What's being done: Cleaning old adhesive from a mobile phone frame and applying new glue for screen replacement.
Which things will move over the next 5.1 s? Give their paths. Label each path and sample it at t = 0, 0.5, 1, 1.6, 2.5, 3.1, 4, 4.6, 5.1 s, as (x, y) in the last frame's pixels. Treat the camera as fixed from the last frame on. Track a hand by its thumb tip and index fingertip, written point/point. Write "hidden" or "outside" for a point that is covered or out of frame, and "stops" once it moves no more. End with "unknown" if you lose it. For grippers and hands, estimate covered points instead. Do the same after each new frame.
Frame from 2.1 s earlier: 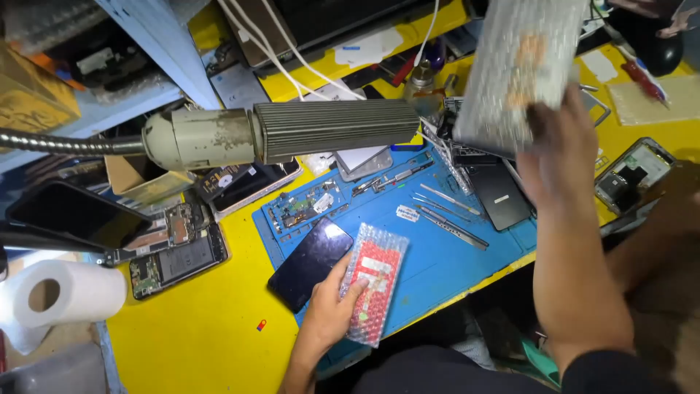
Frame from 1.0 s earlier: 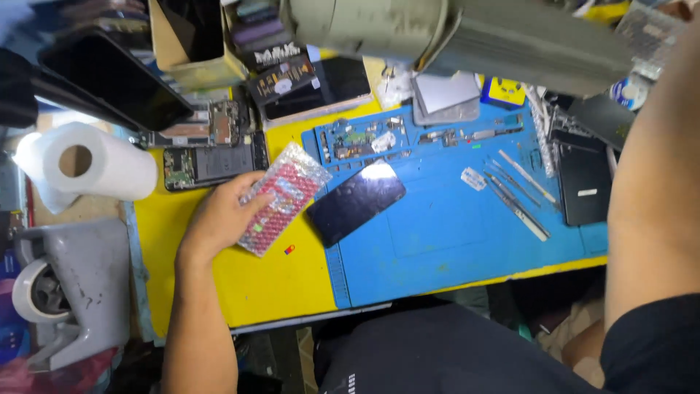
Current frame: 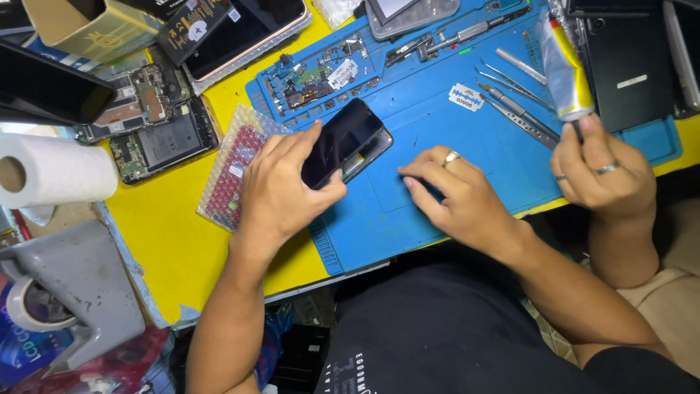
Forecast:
phone mid-frame: (346, 146) (314, 117) (309, 146) (350, 174) (349, 188) (424, 147) (466, 167) (454, 176) (454, 176)
red-backed phone screen: (341, 142) hidden hidden hidden (348, 193) (292, 205) (157, 257) (500, 89) outside
left hand: (340, 179)/(319, 126) (301, 155)/(311, 116) (263, 138)/(323, 128) (311, 175)/(365, 156) (343, 226)/(356, 156) (251, 213)/(311, 183) (131, 265)/(127, 254) (481, 113)/(469, 66) (502, 31)/outside
right hand: (406, 176)/(402, 173) (376, 172)/(372, 162) (375, 160)/(375, 158) (401, 205)/(399, 201) (384, 263)/(380, 188) (483, 189)/(424, 161) (486, 216)/(477, 186) (508, 201)/(504, 182) outside

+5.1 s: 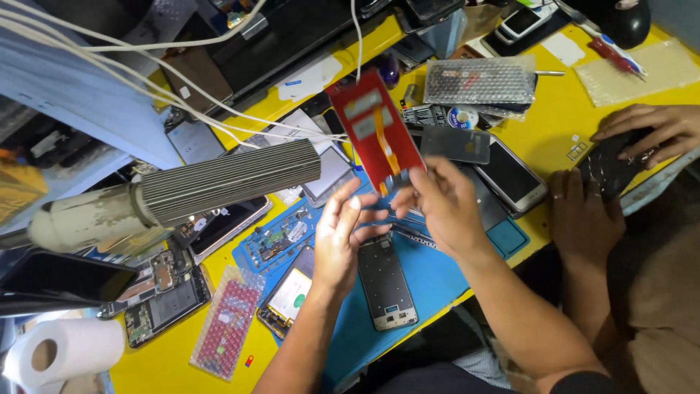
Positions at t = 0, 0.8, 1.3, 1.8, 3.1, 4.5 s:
phone mid-frame: (386, 281) (386, 281) (386, 281) (386, 281) (386, 281) (363, 286)
phone back cover with battery: (290, 293) (290, 293) (298, 280) (251, 298) (229, 308) (229, 308)
left hand: (356, 199)/(359, 180) (323, 336)/(321, 331) (308, 304)/(282, 274) (265, 318)/(231, 297) (368, 305)/(366, 301) (375, 306)/(385, 291)
right hand: (415, 170)/(407, 165) (359, 121)/(366, 144) (418, 251)/(413, 243) (421, 224)/(413, 219) (409, 216)/(409, 212) (412, 210)/(410, 196)

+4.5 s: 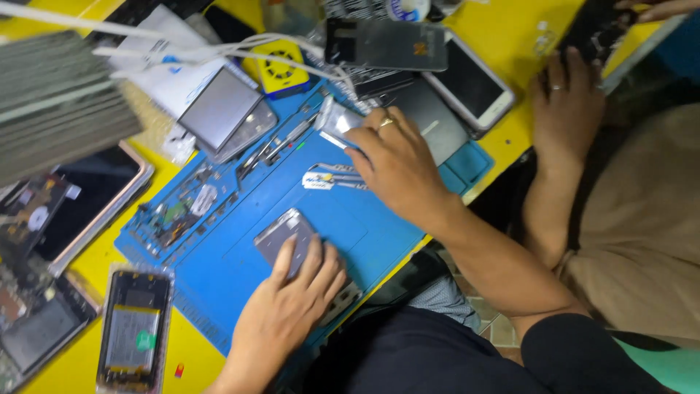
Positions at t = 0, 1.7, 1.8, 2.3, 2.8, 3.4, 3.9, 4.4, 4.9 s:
phone mid-frame: (305, 263) (284, 291) (284, 293) (282, 293) (276, 286) (267, 293) (283, 279) stops
silver craft knife: hidden hidden (393, 125) (289, 220) (303, 201) (322, 252) (338, 294) stops
left hand: (325, 284)/(335, 262) (296, 313)/(307, 282) (280, 317)/(290, 289) (306, 343)/(313, 340) (303, 338)/(308, 339) (288, 347)/(282, 345) (313, 335)/(290, 299) (310, 329)/(288, 299) (310, 328)/(287, 298)
right hand: (354, 152)/(350, 135) (400, 144)/(394, 137) (384, 161)/(376, 153) (286, 222)/(273, 220) (303, 213)/(293, 203) (318, 333)/(304, 326) (327, 321)/(313, 320) (317, 328)/(309, 320) (315, 325)/(308, 320)

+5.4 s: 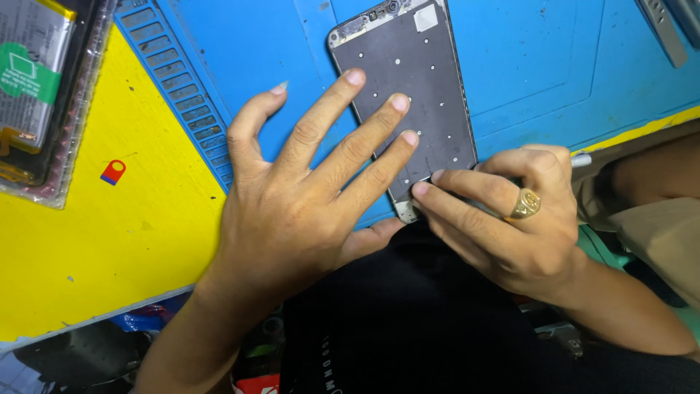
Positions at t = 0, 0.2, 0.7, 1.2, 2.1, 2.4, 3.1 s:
silver craft knife: (509, 177) (506, 179) (502, 177) (499, 151) (490, 125) (487, 120) (480, 104)
left hand: (399, 200)/(408, 139) (399, 202)/(407, 138) (402, 201)/(406, 131) (400, 203)/(406, 129) (415, 208)/(416, 107) (418, 226)/(414, 194) (410, 219)/(418, 190)
right hand: (429, 203)/(421, 188) (428, 203)/(421, 186) (425, 200)/(419, 184) (420, 181)/(413, 163) (413, 153)/(404, 130) (406, 147)/(401, 129) (396, 135)/(393, 121)

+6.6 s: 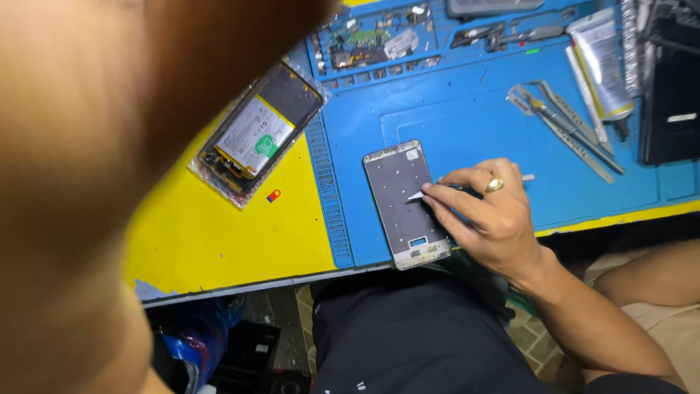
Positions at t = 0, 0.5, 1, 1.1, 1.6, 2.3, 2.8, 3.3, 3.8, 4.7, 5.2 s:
phone mid-frame: (407, 205) (399, 190) (391, 186) (391, 186) (392, 187) (388, 184) (381, 178) (386, 181) (383, 178) (381, 176) (386, 183)
silver craft knife: (470, 188) (435, 189) (430, 192) (429, 193) (429, 193) (420, 170) (416, 164) (412, 156) (412, 158) (415, 170) (417, 170)
left hand: (216, 100)/(166, 56) (411, 257)/(401, 229) (395, 246)/(399, 224) (397, 242)/(397, 222) (396, 242)/(399, 226) (392, 236)/(395, 231) (383, 230)/(391, 225) (393, 227)/(396, 217) (388, 221)/(397, 214) (388, 220)/(395, 211) (394, 231)/(396, 217)
right hand: (431, 193)/(427, 192) (395, 206)/(391, 194) (394, 208)/(393, 200) (393, 209)/(393, 200) (393, 208)/(391, 198) (385, 188)/(383, 177) (383, 184)/(380, 171) (383, 165)/(383, 154) (382, 170)/(381, 158) (386, 187)/(384, 175) (386, 187)/(384, 175)

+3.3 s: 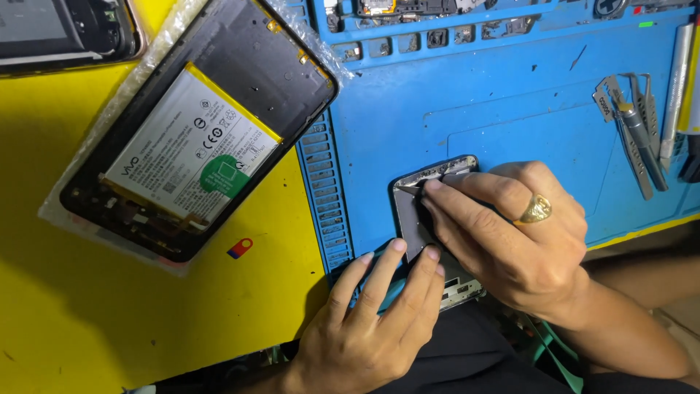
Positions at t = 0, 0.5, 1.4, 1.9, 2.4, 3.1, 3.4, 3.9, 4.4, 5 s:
phone mid-frame: (440, 232) (438, 229) (438, 230) (437, 233) (445, 240) (448, 245) (447, 242) (448, 241) (447, 242) (469, 256)
silver craft knife: (487, 197) (484, 198) (487, 218) (487, 215) (497, 250) (502, 295) (502, 295) (513, 313) (521, 303) (657, 190)
left hand: (443, 293)/(442, 273) (441, 290)/(443, 268) (444, 293)/(442, 267) (443, 298)/(439, 269) (447, 304)/(444, 277) (439, 310)/(432, 233) (431, 305)/(435, 233) (425, 307)/(435, 235) (422, 309)/(434, 235) (503, 264)/(485, 190)
right hand: (430, 201)/(433, 184) (427, 206)/(426, 188) (435, 236)/(432, 216) (432, 233)/(430, 214) (446, 269)/(440, 246) (453, 310)/(449, 292) (456, 306)/(448, 289) (459, 332)/(455, 319) (461, 328)/(459, 320) (646, 190)/(671, 147)

